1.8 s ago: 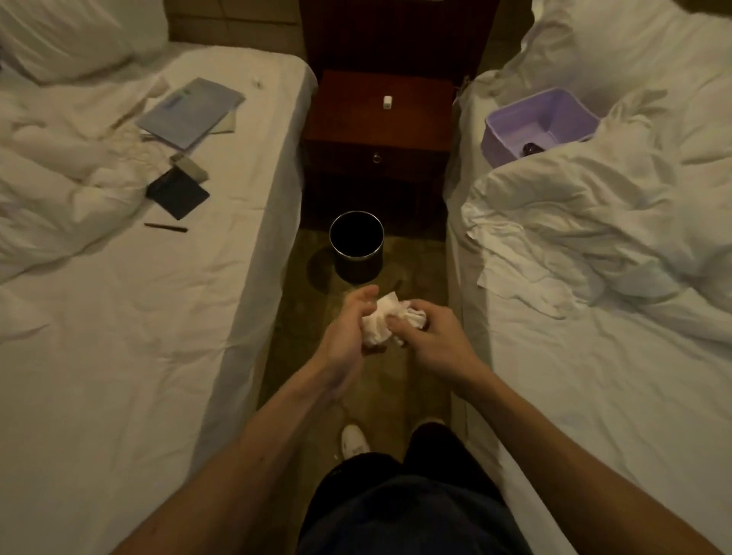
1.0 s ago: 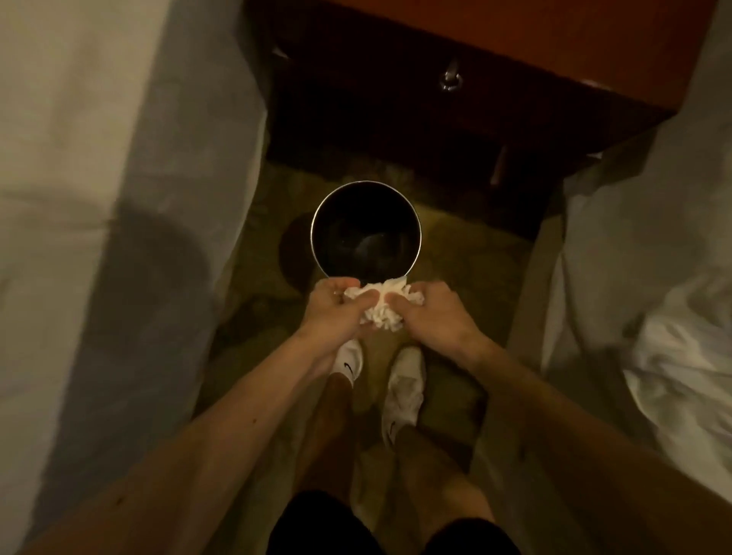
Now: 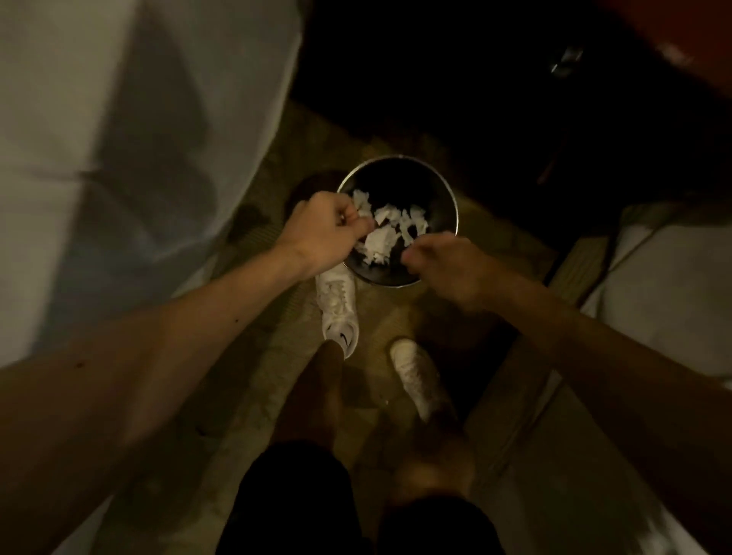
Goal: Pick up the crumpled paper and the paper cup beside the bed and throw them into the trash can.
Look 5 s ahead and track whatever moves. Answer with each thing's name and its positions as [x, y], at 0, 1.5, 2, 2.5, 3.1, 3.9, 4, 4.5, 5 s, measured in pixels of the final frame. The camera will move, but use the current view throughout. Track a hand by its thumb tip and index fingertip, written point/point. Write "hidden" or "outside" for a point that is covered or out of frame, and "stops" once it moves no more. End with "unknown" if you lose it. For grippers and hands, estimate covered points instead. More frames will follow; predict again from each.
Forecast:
left hand: [373, 214]/[357, 229] outside outside outside outside outside outside outside outside
right hand: [402, 248]/[401, 261] outside outside outside outside outside outside outside outside

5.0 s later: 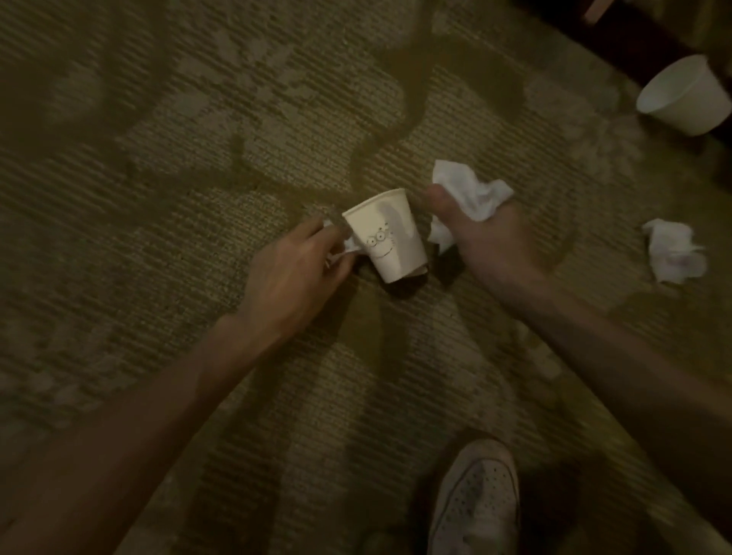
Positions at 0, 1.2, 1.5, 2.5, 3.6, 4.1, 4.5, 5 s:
crumpled white paper sheet: [467, 195] outside hidden hidden hidden hidden hidden hidden
narrow crumpled paper scrap: [343, 246] outside hidden hidden hidden hidden hidden hidden
paper cup with cartoon face: [387, 236] outside hidden hidden hidden hidden hidden hidden
left hand: [353, 252]/[336, 250] outside unknown
right hand: [431, 186]/[438, 208] outside unknown

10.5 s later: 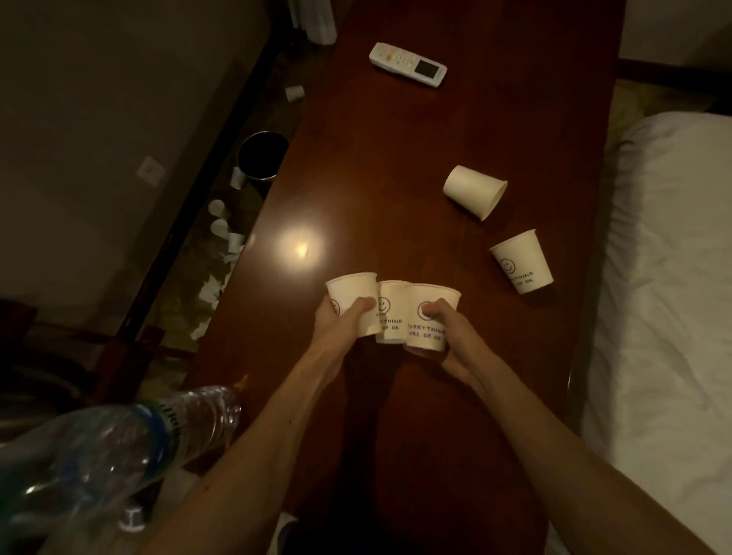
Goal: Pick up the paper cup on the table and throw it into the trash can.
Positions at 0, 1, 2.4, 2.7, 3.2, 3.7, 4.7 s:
smiley paper cup: [430, 316] hidden hidden hidden hidden outside outside
smiley paper cup: [355, 303] hidden hidden hidden hidden outside outside
smiley paper cup: [392, 311] hidden hidden hidden hidden outside outside

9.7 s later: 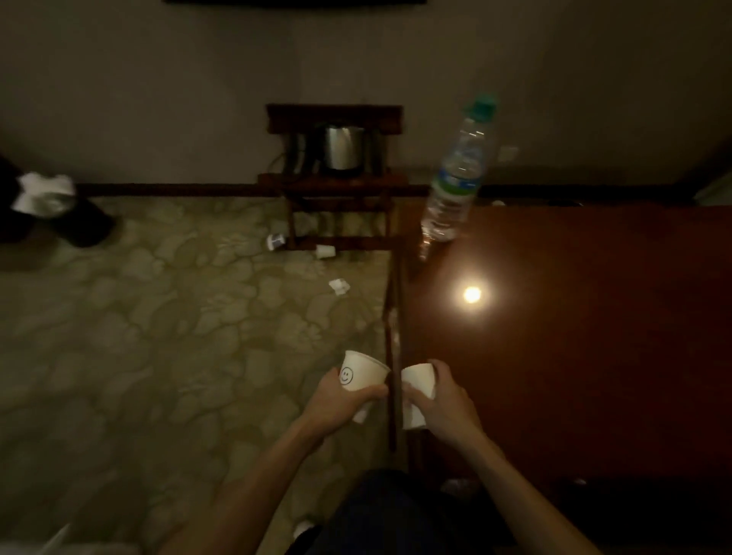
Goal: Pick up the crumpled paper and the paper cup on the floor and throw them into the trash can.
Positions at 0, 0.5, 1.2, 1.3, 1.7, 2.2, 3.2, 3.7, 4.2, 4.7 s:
smiley paper cup: [361, 381] [98, 347] [141, 153] [164, 130] [262, 86] [391, 81] [544, 123] [579, 172] [608, 176] [637, 180]
smiley paper cup: [417, 395] [193, 324] [200, 178] [218, 163] [298, 128] [402, 122] [541, 141] [574, 190] [568, 218] [625, 192]
left hand: [386, 392]/[366, 386] [87, 316]/[127, 330] [140, 127]/[160, 149] [165, 107]/[184, 130] [270, 68]/[282, 92] [402, 64]/[405, 93] [548, 116]/[541, 130] [587, 165]/[574, 171] [563, 208]/[561, 210] [641, 175]/[638, 168]
right hand: [404, 383]/[428, 355] [163, 305]/[202, 280] [186, 156]/[194, 164] [204, 136]/[214, 149] [295, 100]/[301, 114] [409, 97]/[412, 114] [552, 125]/[546, 146] [588, 183]/[582, 194] [578, 213]/[569, 224] [621, 194]/[620, 194]

